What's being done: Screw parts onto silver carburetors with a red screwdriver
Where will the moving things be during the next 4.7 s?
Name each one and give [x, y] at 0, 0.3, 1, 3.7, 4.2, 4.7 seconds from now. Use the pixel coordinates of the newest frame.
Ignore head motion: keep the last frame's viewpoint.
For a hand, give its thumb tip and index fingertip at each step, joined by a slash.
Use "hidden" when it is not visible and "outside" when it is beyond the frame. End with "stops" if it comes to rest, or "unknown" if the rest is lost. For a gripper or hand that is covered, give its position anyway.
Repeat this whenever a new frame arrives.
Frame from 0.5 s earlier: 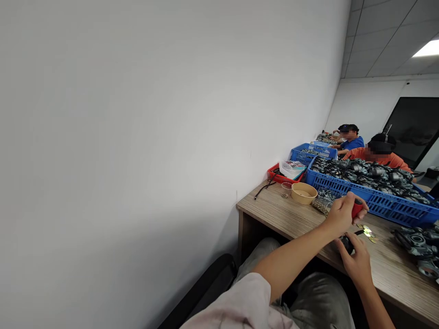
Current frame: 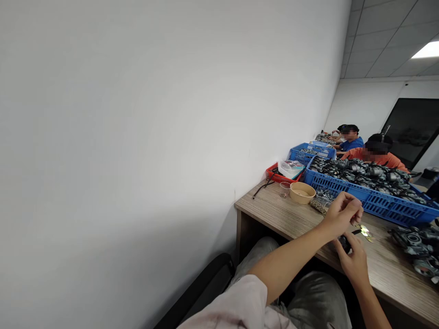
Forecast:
red-handled screwdriver: [350, 217] [350, 213] [353, 216] hidden [360, 213] [357, 219]
silver carburetor: [344, 243] [343, 243] [342, 243] [330, 234] [334, 236] [339, 239]
right hand: [333, 239]/[336, 233] [333, 239]/[336, 233] [333, 238]/[336, 233] [318, 227]/[326, 225] [322, 229]/[329, 227] [330, 234]/[331, 228]

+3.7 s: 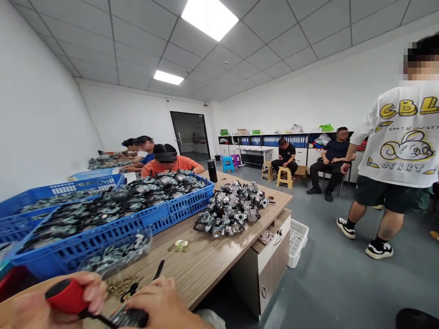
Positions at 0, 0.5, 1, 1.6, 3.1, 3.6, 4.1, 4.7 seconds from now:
red-handled screwdriver: hidden [67, 314] [74, 324] [74, 327] outside outside outside outside
silver carburetor: [130, 318] [131, 319] [139, 313] stops
right hand: outside/[117, 315] outside/[117, 316] outside/[117, 317] outside/[121, 315] outside/[127, 312] outside/[127, 312] outside/[127, 314] [126, 327]/[136, 310]

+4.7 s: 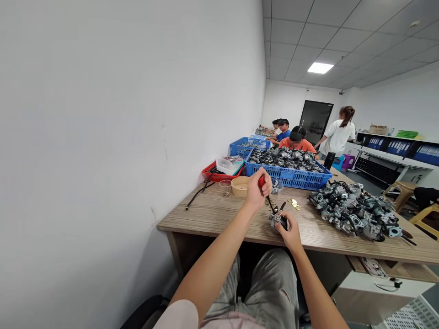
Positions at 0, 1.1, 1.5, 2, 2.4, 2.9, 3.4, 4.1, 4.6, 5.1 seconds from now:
red-handled screwdriver: [265, 192] [270, 193] [268, 193] [270, 193] [267, 193] [268, 193] [280, 196] stops
left hand: [265, 164]/[265, 181] [270, 169]/[270, 184] [269, 168]/[268, 183] [273, 167]/[272, 183] [266, 166]/[266, 182] [269, 166]/[269, 181] [284, 173]/[290, 186] [285, 172]/[291, 184] [283, 172]/[288, 182] [282, 170]/[288, 183]

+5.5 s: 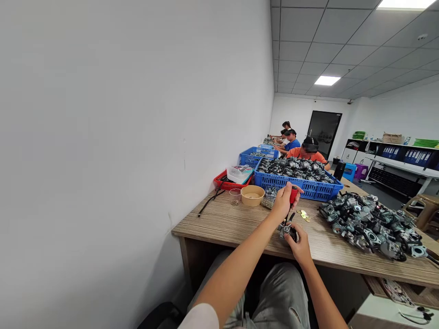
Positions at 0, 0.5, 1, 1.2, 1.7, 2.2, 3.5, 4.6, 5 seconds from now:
red-handled screwdriver: [291, 202] [287, 203] [291, 202] [289, 203] [293, 203] [294, 204] [289, 204] [240, 230] [240, 230]
silver carburetor: [288, 231] [288, 233] [289, 232] [288, 231] [288, 232] [288, 232] [288, 232] [298, 241] [421, 228]
left hand: [291, 180]/[298, 193] [295, 183]/[295, 189] [291, 180]/[298, 193] [296, 185]/[295, 191] [295, 184]/[298, 193] [294, 183]/[299, 196] [296, 186]/[297, 191] [261, 226]/[257, 221] [261, 224]/[256, 222]
right hand: [286, 233]/[285, 227] [286, 233]/[284, 227] [285, 232]/[285, 226] [285, 233]/[284, 227] [285, 232]/[284, 226] [285, 233]/[284, 226] [285, 232]/[284, 227] [296, 250]/[293, 229] [402, 217]/[436, 218]

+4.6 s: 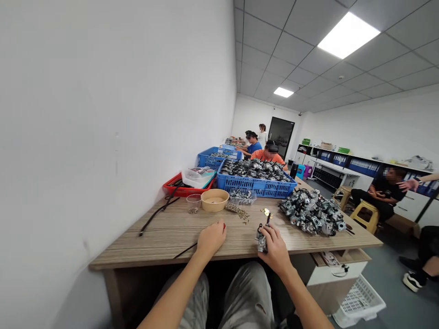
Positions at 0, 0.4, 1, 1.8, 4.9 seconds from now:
red-handled screwdriver: [200, 241] [200, 242] [202, 240] [203, 240] [235, 242]
silver carburetor: [263, 239] [343, 209] [316, 211] [324, 217] hidden
left hand: [226, 231]/[221, 228] [226, 230]/[220, 228] [227, 232]/[221, 227] [227, 233]/[222, 227] [260, 253]/[253, 250]
right hand: [261, 247]/[258, 228] [333, 204]/[350, 201] [310, 208]/[315, 202] [318, 212]/[332, 209] [244, 187]/[250, 179]

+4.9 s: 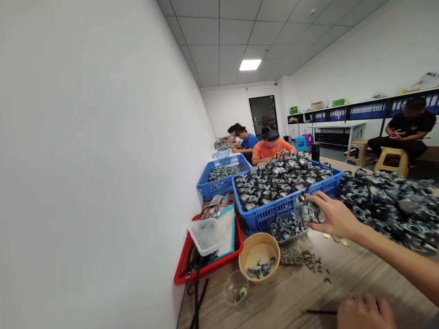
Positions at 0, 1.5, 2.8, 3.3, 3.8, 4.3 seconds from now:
red-handled screwdriver: [338, 313] [353, 312] [352, 310] [353, 311] [355, 314] [354, 316]
silver carburetor: [309, 211] [364, 272] stops
small silver metal part: hidden hidden hidden [302, 215] [335, 225] [378, 275]
left hand: [396, 325]/[383, 326] [392, 320]/[384, 326] [392, 316]/[384, 322] [393, 317]/[386, 324] [403, 327]/outside outside
right hand: [305, 220]/[304, 201] [294, 217]/[290, 210] [306, 221]/[303, 216] [305, 216]/[307, 215] [341, 229]/[346, 233] [384, 279]/[391, 288]

